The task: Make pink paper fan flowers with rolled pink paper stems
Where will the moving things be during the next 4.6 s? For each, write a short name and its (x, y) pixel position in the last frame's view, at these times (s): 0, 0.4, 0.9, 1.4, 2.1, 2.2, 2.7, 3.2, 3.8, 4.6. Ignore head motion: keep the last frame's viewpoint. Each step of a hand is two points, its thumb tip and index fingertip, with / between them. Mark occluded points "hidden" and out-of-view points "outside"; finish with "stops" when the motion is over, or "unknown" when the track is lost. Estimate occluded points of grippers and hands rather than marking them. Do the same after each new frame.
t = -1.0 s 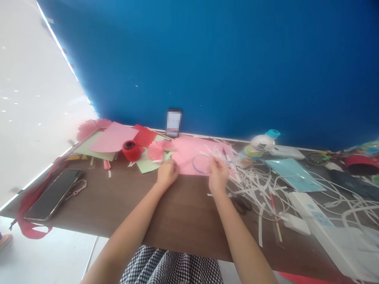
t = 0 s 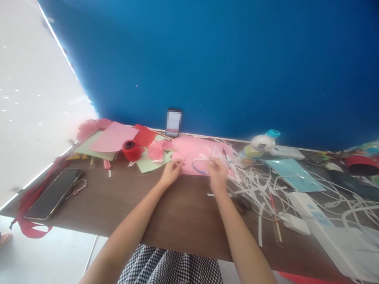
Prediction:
rolled pink paper stem: (184, 158) (184, 159) (184, 159) (189, 163) stops
right hand: (206, 161)/(205, 160) (197, 165)/(196, 162) (198, 165)/(197, 165) (193, 169)/(190, 171) (196, 166)/(194, 167) (196, 167)/(194, 167) (196, 166)/(194, 167) (196, 167)/(194, 167) (196, 167)/(194, 167) (196, 164)/(199, 159)

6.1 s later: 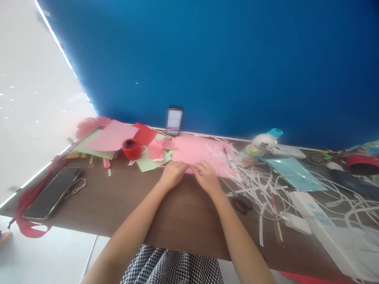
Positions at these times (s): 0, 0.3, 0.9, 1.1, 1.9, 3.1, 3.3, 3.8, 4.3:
thin tape roll: (200, 170) (199, 170) (210, 168) (215, 167) (208, 161) (203, 170) (201, 172) (197, 172) (196, 171)
rolled pink paper stem: (179, 166) (177, 166) (172, 168) (175, 160) (179, 172) (181, 182) stops
left hand: (185, 168)/(190, 166) (185, 167)/(187, 168) (187, 167)/(189, 168) (180, 157)/(182, 157) (175, 164)/(180, 158) (180, 164)/(186, 158) (181, 164)/(185, 160) (182, 167)/(189, 164) (185, 169)/(190, 166)
right hand: (193, 167)/(190, 168) (194, 168)/(190, 167) (195, 169)/(190, 167) (208, 167)/(205, 162) (195, 168)/(198, 152) (200, 166)/(195, 163) (196, 167)/(191, 167) (193, 168)/(194, 161) (193, 167)/(195, 160)

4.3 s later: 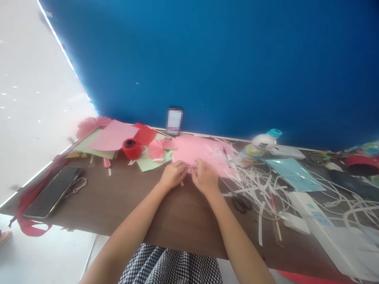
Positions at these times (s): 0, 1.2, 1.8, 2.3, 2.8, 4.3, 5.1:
thin tape roll: (196, 171) (204, 167) (201, 169) (201, 171) hidden (203, 168) (210, 165)
rolled pink paper stem: (189, 165) (191, 164) (182, 165) (174, 166) (170, 169) (177, 173) (183, 176)
left hand: (185, 169)/(190, 166) (181, 164)/(183, 164) (186, 166)/(188, 165) (187, 167)/(189, 166) (187, 168)/(189, 169) (177, 159)/(175, 152) (181, 160)/(179, 155)
right hand: (193, 167)/(194, 160) (198, 163)/(199, 160) (194, 166)/(193, 167) (195, 166)/(193, 167) (193, 167)/(191, 168) (209, 158)/(208, 164) (183, 169)/(183, 171)

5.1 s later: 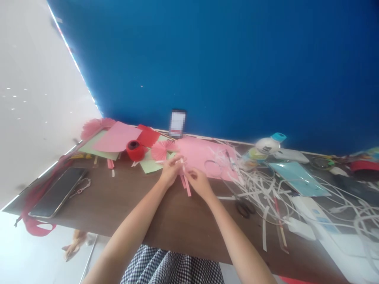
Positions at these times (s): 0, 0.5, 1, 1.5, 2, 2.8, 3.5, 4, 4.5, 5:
rolled pink paper stem: (183, 181) (183, 181) (183, 181) (183, 181) (197, 177) (209, 177) (200, 176) (196, 180) stops
rolled pink paper stem: (186, 178) (184, 172) (197, 162) (198, 167) (203, 174) (213, 190) stops
small pink pleated paper fan: (160, 151) (160, 151) (160, 151) (161, 148) (174, 155) (185, 161) stops
left hand: (185, 163)/(183, 157) (183, 160)/(184, 158) (173, 154)/(173, 150) (166, 156)/(164, 156) (162, 160)/(166, 160) (167, 171)/(172, 168) (184, 183)/(186, 182) stops
right hand: (187, 172)/(186, 173) (186, 174)/(184, 175) (200, 168)/(196, 168) (196, 169)/(195, 165) (201, 188)/(203, 191) (196, 186)/(191, 188) (192, 189)/(186, 184) (188, 191)/(183, 185) stops

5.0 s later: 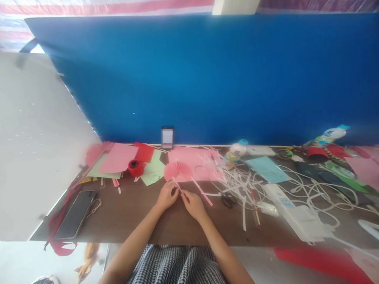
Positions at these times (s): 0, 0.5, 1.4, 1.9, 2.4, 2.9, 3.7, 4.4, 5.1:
right hand: (183, 195)/(179, 192) (183, 196)/(179, 195) (185, 193)/(181, 192) (185, 193)/(180, 192) (184, 195)/(180, 193) (184, 195)/(180, 192) (187, 193)/(184, 197) (181, 189)/(176, 187) (179, 186)/(176, 188)

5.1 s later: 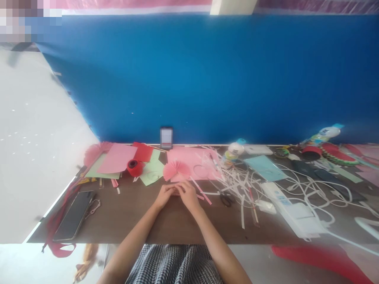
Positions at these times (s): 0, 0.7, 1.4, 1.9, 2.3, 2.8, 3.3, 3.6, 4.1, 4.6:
left hand: (177, 188)/(182, 186) (175, 189)/(181, 187) (175, 186)/(181, 187) (175, 187)/(181, 187) (175, 185)/(179, 190) (175, 184)/(180, 189) (170, 180)/(174, 185) (173, 182)/(178, 187) (164, 175)/(170, 179) (177, 173)/(173, 173)
right hand: (179, 185)/(176, 187) (179, 186)/(177, 188) (179, 186)/(175, 187) (179, 187)/(176, 188) (179, 188)/(176, 188) (179, 188)/(176, 188) (208, 182)/(206, 181) (203, 187)/(201, 180) (193, 194)/(188, 191) (189, 197)/(187, 190)

